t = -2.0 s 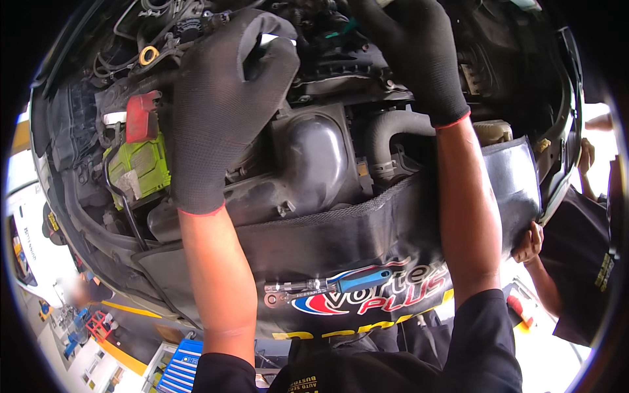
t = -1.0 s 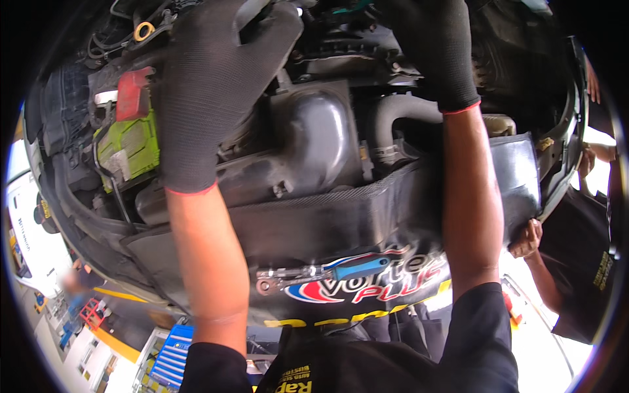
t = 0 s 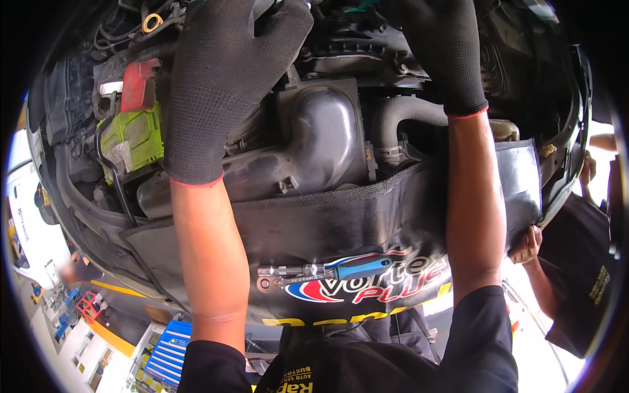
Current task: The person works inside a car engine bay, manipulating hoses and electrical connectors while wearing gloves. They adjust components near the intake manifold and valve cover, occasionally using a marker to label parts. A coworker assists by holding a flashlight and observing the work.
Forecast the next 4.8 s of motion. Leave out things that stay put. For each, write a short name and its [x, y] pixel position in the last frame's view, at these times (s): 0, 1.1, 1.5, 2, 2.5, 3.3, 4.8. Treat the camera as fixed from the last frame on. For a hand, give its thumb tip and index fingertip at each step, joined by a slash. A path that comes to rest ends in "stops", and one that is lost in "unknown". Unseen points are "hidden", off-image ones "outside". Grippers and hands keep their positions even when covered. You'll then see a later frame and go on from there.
teal paint marker with white barrel: [368, 5] [372, 6] [449, 21] [528, 61] [515, 64] [463, 73] [438, 40]
white marker cap: [305, 5] [291, 5] [295, 7] [301, 10] [300, 13] [301, 19] [302, 19]
left hand: [308, 0]/outside [295, 1]/outside [295, 5]/outside [296, 6]/outside [300, 12]/[309, 4] stops
right hand: outside outside outside [481, 23]/[480, 24] [494, 52]/[471, 12] [452, 54]/[445, 54] [448, 49]/[446, 60]

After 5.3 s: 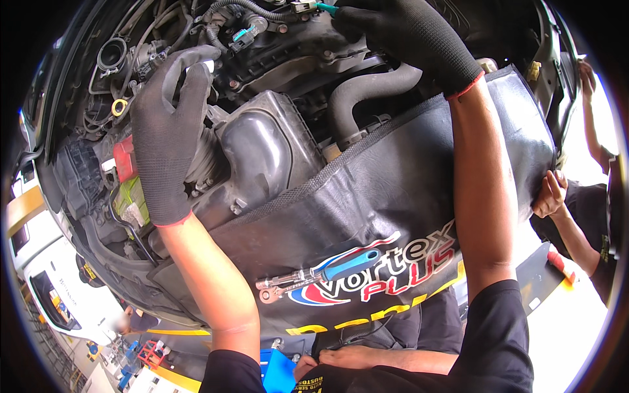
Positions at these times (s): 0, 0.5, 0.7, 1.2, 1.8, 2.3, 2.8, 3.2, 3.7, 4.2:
white marker cap: [206, 66] [206, 67] [208, 69] [208, 68] [209, 69] [211, 67] [226, 64] stops
left hand: [201, 65]/[209, 53] [202, 66]/[210, 53] [201, 67]/[209, 54] [203, 69]/[210, 56] [202, 68]/[211, 56] [204, 66]/[212, 54] [227, 66]/[234, 52] stops
right hand: [344, 16]/[362, 24] [346, 15]/[365, 26] [346, 14]/[364, 27] [349, 13]/[366, 23] [346, 16]/[352, 16] [348, 17]/[361, 19] [338, 16]/[346, 17] [345, 17]/[358, 18] stops

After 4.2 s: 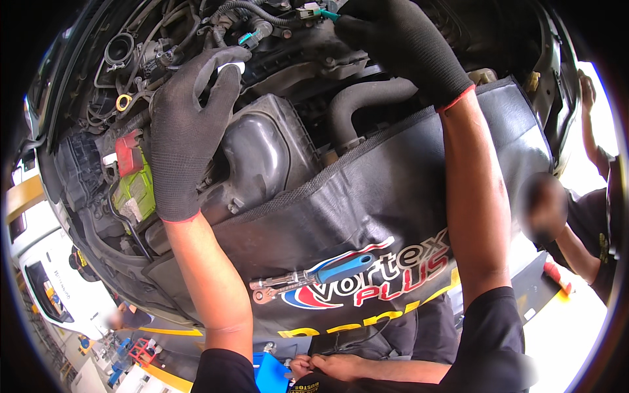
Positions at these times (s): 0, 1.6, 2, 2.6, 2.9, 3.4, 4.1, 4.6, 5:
teal paint marker with white barrel: [333, 17] hidden hidden [372, 44] [371, 45] [372, 42] [377, 37] [370, 41] [350, 35]
white marker cap: [235, 67] hidden hidden hidden hidden [233, 58] [240, 56] [234, 61] [227, 39]

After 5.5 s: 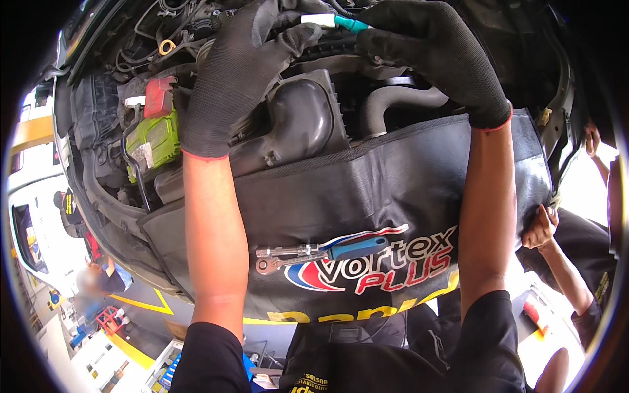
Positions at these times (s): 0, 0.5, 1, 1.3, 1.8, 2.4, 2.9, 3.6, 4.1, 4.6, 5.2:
teal paint marker with white barrel: [362, 28] [365, 39] [440, 143] [433, 211] [458, 209] [411, 201] [417, 206] [389, 208] [392, 228] [400, 234] [400, 234]
white marker cap: [317, 21] [330, 33] [397, 129] [413, 207] [443, 215] [392, 204] [394, 209] [354, 215] [353, 241] stops
left hand: [330, 21]/[327, 9] [339, 29]/[339, 20] outside [164, 138]/[166, 100] [112, 291]/[106, 271] [188, 338]/[184, 321] [246, 354]/[241, 342] [212, 355]/[209, 345] [187, 339]/[188, 329] [170, 289]/[171, 265] [300, 45]/[291, 33]
right hand: [369, 42]/[361, 30] [361, 51]/[361, 39] [417, 137]/[417, 121] [438, 210]/[444, 199] [451, 200]/[456, 188] [405, 192]/[406, 172] [407, 187]/[408, 163] [385, 198]/[369, 177] [412, 193]/[416, 173] [489, 213]/[495, 201] [367, 82]/[356, 68]

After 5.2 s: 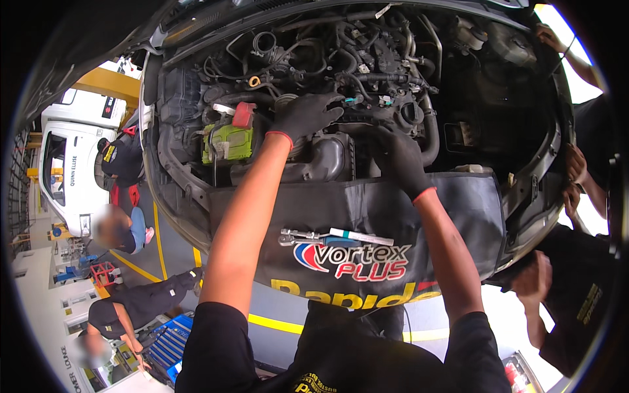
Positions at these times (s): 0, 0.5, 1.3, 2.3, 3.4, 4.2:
black corrugated wiring harness with white connector: [384, 99] [384, 99] [384, 99] [378, 99] [345, 35] [389, 62]
left hand: [341, 110]/[339, 98] [346, 110]/[343, 103] [314, 90]/[320, 81] [372, 105]/[370, 87] [343, 61]/[334, 57] [389, 80]/[381, 65]
right hand: [374, 144]/[370, 134] [355, 127]/[351, 112] [355, 114]/[352, 111] [445, 76]/[439, 69] [479, 95]/[478, 85] [406, 77]/[409, 76]

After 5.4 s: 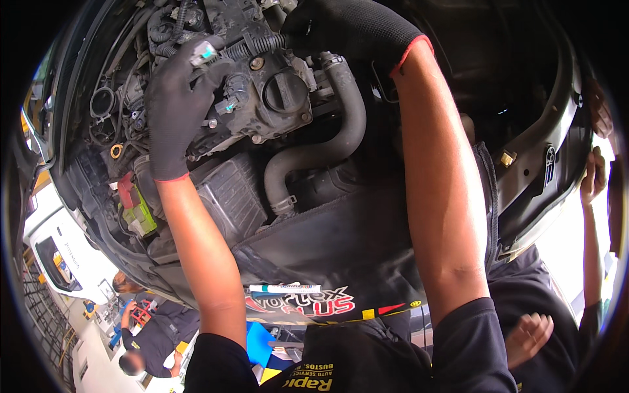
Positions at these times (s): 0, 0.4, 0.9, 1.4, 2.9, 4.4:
black corrugated wiring harness with white connector: [203, 54] [101, 83] [133, 61] [240, 65] [231, 43] [232, 30]
left hand: [223, 59]/[208, 40] [146, 72]/[146, 71] [159, 78]/[167, 94] [183, 103]/[170, 80] [174, 116]/[157, 76] [169, 125]/[164, 100]
right hand: [303, 42]/[302, 33] [307, 62]/[291, 46] [271, 63]/[275, 50] [270, 37]/[273, 25] [270, 35]/[237, 19] [287, 9]/outside

